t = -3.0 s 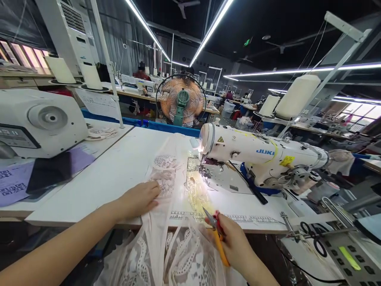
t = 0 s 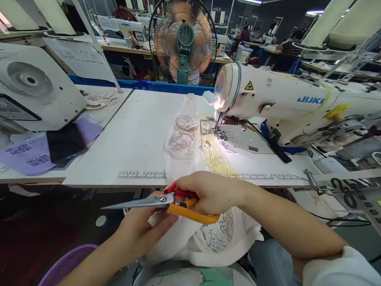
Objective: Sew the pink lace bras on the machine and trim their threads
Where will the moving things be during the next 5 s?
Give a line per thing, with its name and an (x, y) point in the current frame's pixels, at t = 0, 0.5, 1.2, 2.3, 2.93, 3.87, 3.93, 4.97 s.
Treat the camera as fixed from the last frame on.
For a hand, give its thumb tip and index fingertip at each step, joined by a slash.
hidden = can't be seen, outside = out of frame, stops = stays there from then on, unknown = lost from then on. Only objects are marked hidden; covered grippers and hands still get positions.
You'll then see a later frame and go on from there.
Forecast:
scissors with orange and red handles: (166, 200) (172, 192) (175, 177) (206, 203) (189, 226) (199, 209) (209, 203) (257, 176)
pink lace bra: (173, 237) (190, 232) (201, 231) (178, 233) (166, 237) (161, 244) (167, 241) (204, 228)
left hand: (171, 217)/(177, 213) (177, 215)/(177, 222) (180, 209)/(171, 223) (173, 207)/(166, 218) (166, 208)/(156, 220) (166, 212)/(157, 225) (169, 218)/(165, 225) (186, 212)/(187, 220)
right hand: (184, 215)/(187, 204) (193, 206)/(200, 195) (188, 198)/(198, 187) (208, 242)/(214, 231) (199, 264)/(212, 257) (199, 239)/(212, 240) (205, 235)/(215, 231) (251, 189)/(253, 190)

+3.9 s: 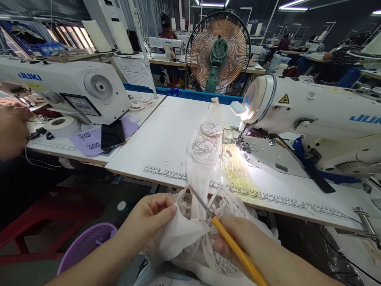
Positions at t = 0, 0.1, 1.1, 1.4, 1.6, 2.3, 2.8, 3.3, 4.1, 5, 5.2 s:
scissors with orange and red handles: (213, 216) (225, 213) (285, 198) (226, 224) (236, 220) (255, 228) (276, 227) (272, 233) (245, 218) (231, 220) (236, 232)
pink lace bra: (179, 237) (184, 236) (214, 235) (208, 255) (212, 249) (202, 249) (224, 251) (229, 263) (213, 231) (208, 232) (204, 236)
left hand: (182, 210)/(173, 220) (185, 216)/(179, 222) (200, 216)/(200, 223) (217, 222)/(217, 236) (201, 221)/(207, 224) (196, 204)/(198, 193) (209, 206)/(234, 195) (213, 218)/(263, 214) (203, 195)/(196, 171) (191, 193)/(189, 181) (185, 195)/(189, 199)
right hand: (210, 247)/(223, 252) (216, 245)/(228, 245) (274, 210)/(277, 212) (234, 241)/(251, 240) (233, 237)/(255, 235) (236, 243)/(245, 239) (267, 262)/(274, 236) outside/(293, 247) (228, 235)/(239, 218) (236, 231)/(251, 233) (234, 230)/(248, 239)

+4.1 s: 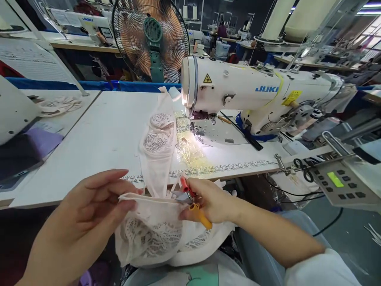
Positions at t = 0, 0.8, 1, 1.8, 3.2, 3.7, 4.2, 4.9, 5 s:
scissors with orange and red handles: (190, 200) (181, 207) (187, 216) (179, 261) hidden hidden (183, 182) (200, 203) (197, 203)
pink lace bra: (155, 229) (153, 231) (148, 237) (134, 260) hidden hidden (177, 219) (183, 225) (184, 224)
left hand: (137, 198)/(126, 175) (128, 200)/(126, 188) (117, 206)/(121, 209) (113, 238)/(122, 226) unknown
right hand: (175, 223)/(185, 203) (187, 215)/(197, 211) (186, 215)/(196, 218) (186, 236)/(181, 246) unknown

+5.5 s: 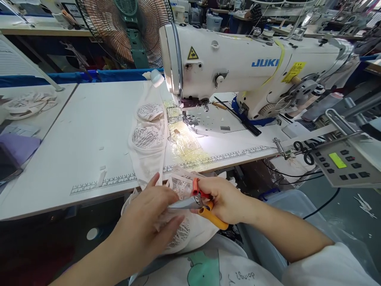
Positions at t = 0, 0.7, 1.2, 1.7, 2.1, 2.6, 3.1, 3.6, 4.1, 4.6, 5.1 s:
scissors with orange and red handles: (198, 202) (199, 211) (213, 215) (213, 226) (215, 225) (215, 211) (209, 190) (190, 180) (178, 196) (184, 197) (181, 197)
pink lace bra: (182, 226) (184, 233) (168, 243) (161, 253) (164, 252) (164, 250) (172, 265) (167, 250) (153, 249) stops
left hand: (176, 212)/(181, 208) (173, 213)/(181, 214) (138, 225)/(147, 210) (140, 227)/(149, 227) (140, 216)/(135, 225) (134, 217)/(120, 192) (157, 215)/(149, 185) (162, 208)/(167, 210) (149, 205)/(146, 209) (152, 202)/(145, 207) (150, 201)/(142, 205)
right hand: (199, 211)/(206, 208) (200, 215)/(207, 215) (202, 218)/(200, 223) (202, 225)/(197, 234) (203, 228)/(198, 233) (201, 212)/(197, 214) (183, 214)/(181, 207) (158, 199)/(168, 194) (169, 241)/(181, 205) (179, 239)/(197, 209) unknown

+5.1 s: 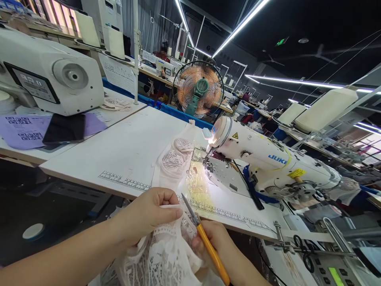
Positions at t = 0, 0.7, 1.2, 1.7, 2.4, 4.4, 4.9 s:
scissors with orange and red handles: (198, 225) (196, 223) (196, 224) (197, 227) (205, 218) outside outside
pink lace bra: (170, 253) (155, 261) (160, 258) (162, 257) (160, 255) outside (167, 268)
left hand: (184, 212)/(173, 213) (167, 209)/(167, 217) (164, 209)/(162, 220) (165, 209)/(163, 218) (172, 205)/(167, 208) unknown

